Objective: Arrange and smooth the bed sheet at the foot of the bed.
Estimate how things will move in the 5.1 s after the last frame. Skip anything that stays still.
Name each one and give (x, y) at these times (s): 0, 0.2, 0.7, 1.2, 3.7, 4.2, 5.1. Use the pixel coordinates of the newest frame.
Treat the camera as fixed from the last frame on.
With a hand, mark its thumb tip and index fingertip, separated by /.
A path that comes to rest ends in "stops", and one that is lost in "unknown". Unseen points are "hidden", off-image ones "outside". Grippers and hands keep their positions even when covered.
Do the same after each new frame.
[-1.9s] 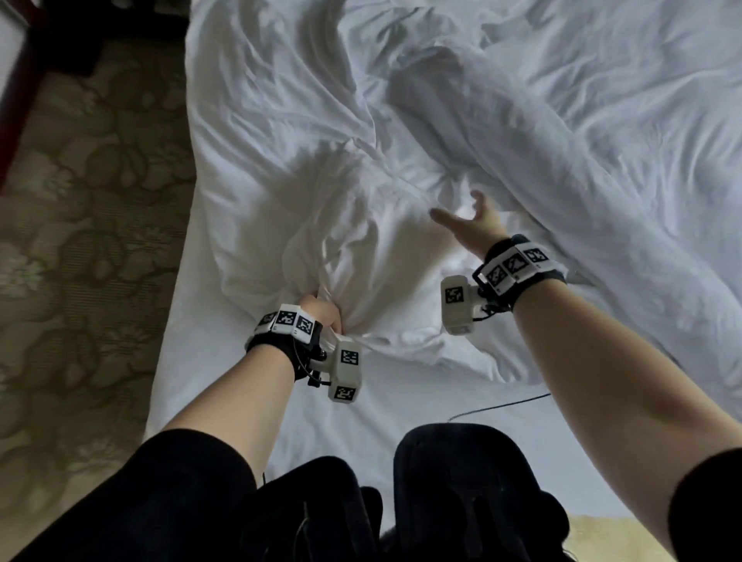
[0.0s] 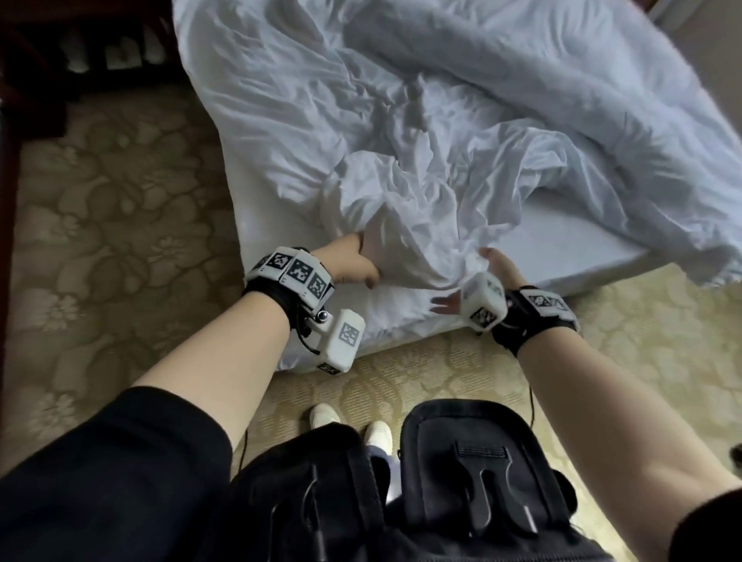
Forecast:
white duvet: hidden (456, 138) (378, 133) (340, 170) (183, 251) (483, 141) (483, 141)

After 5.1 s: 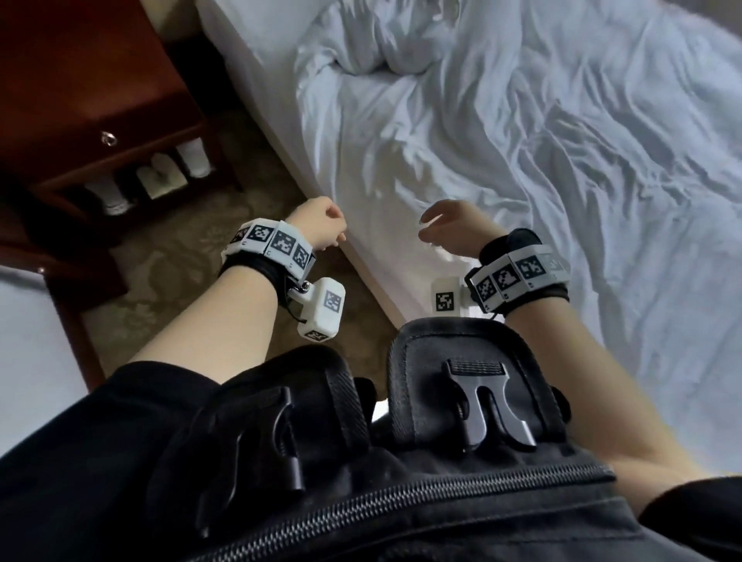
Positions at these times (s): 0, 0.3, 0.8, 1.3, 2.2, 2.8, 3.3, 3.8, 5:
white duvet: (545, 174) (545, 174) (545, 174) (545, 174) (420, 81) outside (381, 3) outside outside
left hand: (340, 219)/(345, 220) (273, 138)/(279, 142) (291, 46)/(295, 47) outside (326, 50)/(318, 78) outside outside outside outside
right hand: (418, 232)/(417, 224) (350, 160)/(354, 159) (348, 68)/(352, 71) outside/(386, 2) (312, 84)/(344, 95) (315, 11)/(315, 14) (285, 31)/(288, 33) (289, 20)/(303, 27) outside

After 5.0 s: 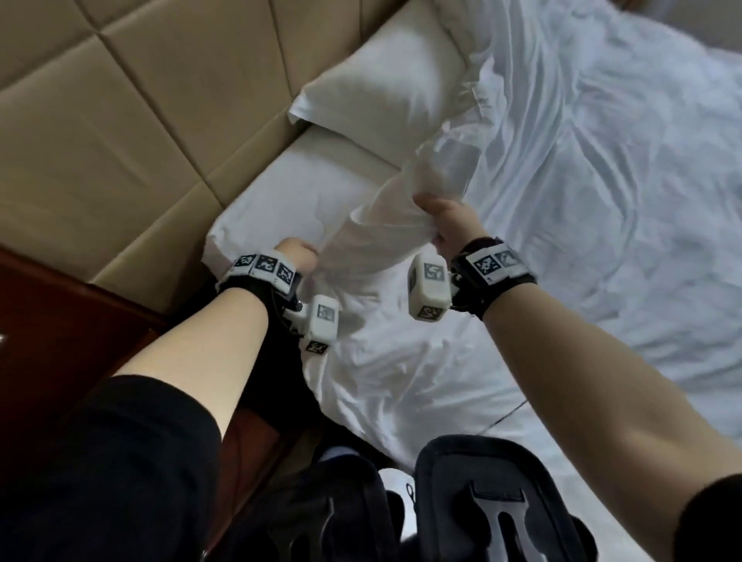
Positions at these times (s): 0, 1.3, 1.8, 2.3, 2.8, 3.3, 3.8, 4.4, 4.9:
white duvet: (556, 220) (496, 149) (464, 176) (401, 170) (373, 191) (405, 125) (476, 154) (476, 154) (488, 145)
left hand: (311, 264)/(315, 256) (290, 136)/(297, 141) (335, 139)/(308, 155) (166, 105)/(161, 122) (112, 183)/(109, 193) (207, 156)/(199, 160) (314, 65)/(307, 66) (372, 55)/(361, 59) (388, 46)/(377, 53)
right hand: (412, 203)/(416, 200) (375, 151)/(369, 88) (365, 129)/(344, 91) (235, 33)/(231, 34) (176, 93)/(164, 87) (223, 120)/(222, 120) (361, 42)/(351, 43) (381, 45)/(362, 34) (407, 24)/(397, 26)

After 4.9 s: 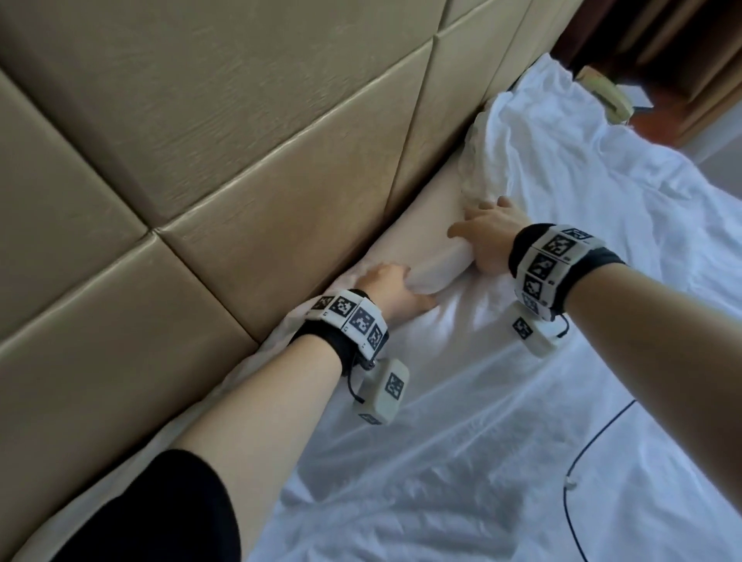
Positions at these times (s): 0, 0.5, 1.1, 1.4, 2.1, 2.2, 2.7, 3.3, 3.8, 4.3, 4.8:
white duvet: (545, 359) (598, 402) (573, 373) (538, 347) (498, 341) (492, 344) (474, 353) (474, 353) outside outside outside
left hand: (439, 297)/(412, 280) (477, 317)/(464, 307) (428, 216)/(417, 228) (389, 242)/(370, 234) (351, 284)/(335, 292) (323, 295)/(310, 286) (278, 429)/(242, 361) outside outside outside unknown
right hand: (471, 246)/(449, 235) (584, 261)/(594, 268) (543, 187)/(546, 184) (429, 260)/(387, 208) (414, 168)/(416, 164) (406, 188)/(405, 175) (346, 320)/(390, 278) outside outside outside unknown

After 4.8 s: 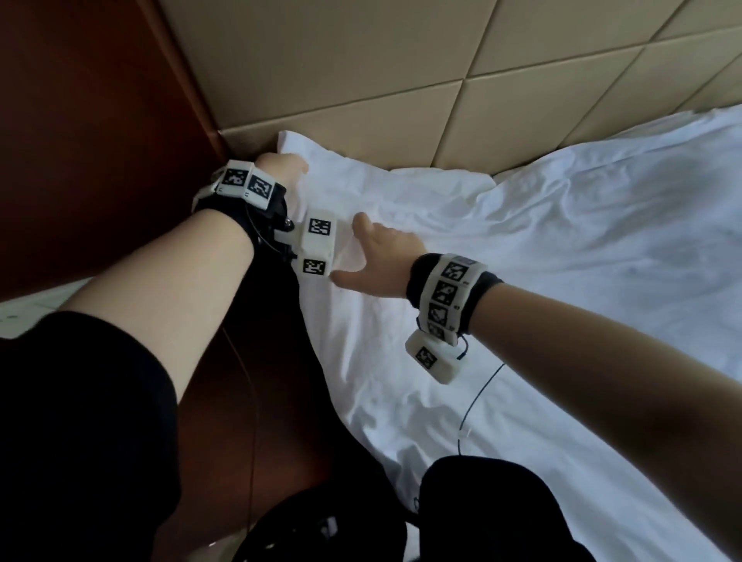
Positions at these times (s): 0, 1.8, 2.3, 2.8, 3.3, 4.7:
white duvet: (545, 267) outside outside outside outside outside
right hand: (331, 271)/(361, 238) (500, 495)/(531, 484) unknown

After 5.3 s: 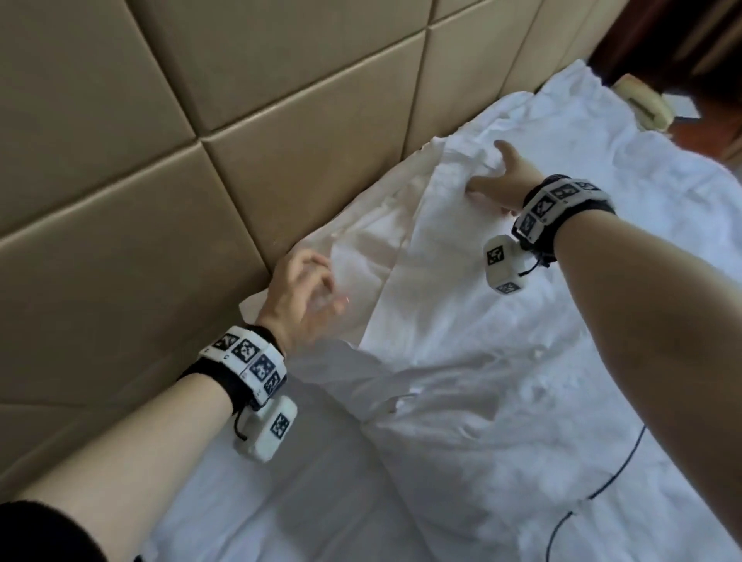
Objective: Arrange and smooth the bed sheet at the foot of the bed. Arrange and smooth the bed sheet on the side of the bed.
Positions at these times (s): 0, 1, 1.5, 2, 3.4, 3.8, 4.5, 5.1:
white duvet: (522, 324) (481, 294) (476, 302) (467, 270) (474, 262) stops
left hand: (349, 301)/(334, 293) (278, 219)/(276, 226) (268, 287)/(273, 289) (237, 199)/(234, 215) (390, 246)/(371, 225) (405, 269)/(400, 240) outside outside
right hand: (469, 183)/(496, 140) (508, 129)/(511, 144) (504, 209)/(521, 206) (591, 34)/(591, 44) (475, 113)/(497, 92) (506, 219)/(514, 202) outside unknown

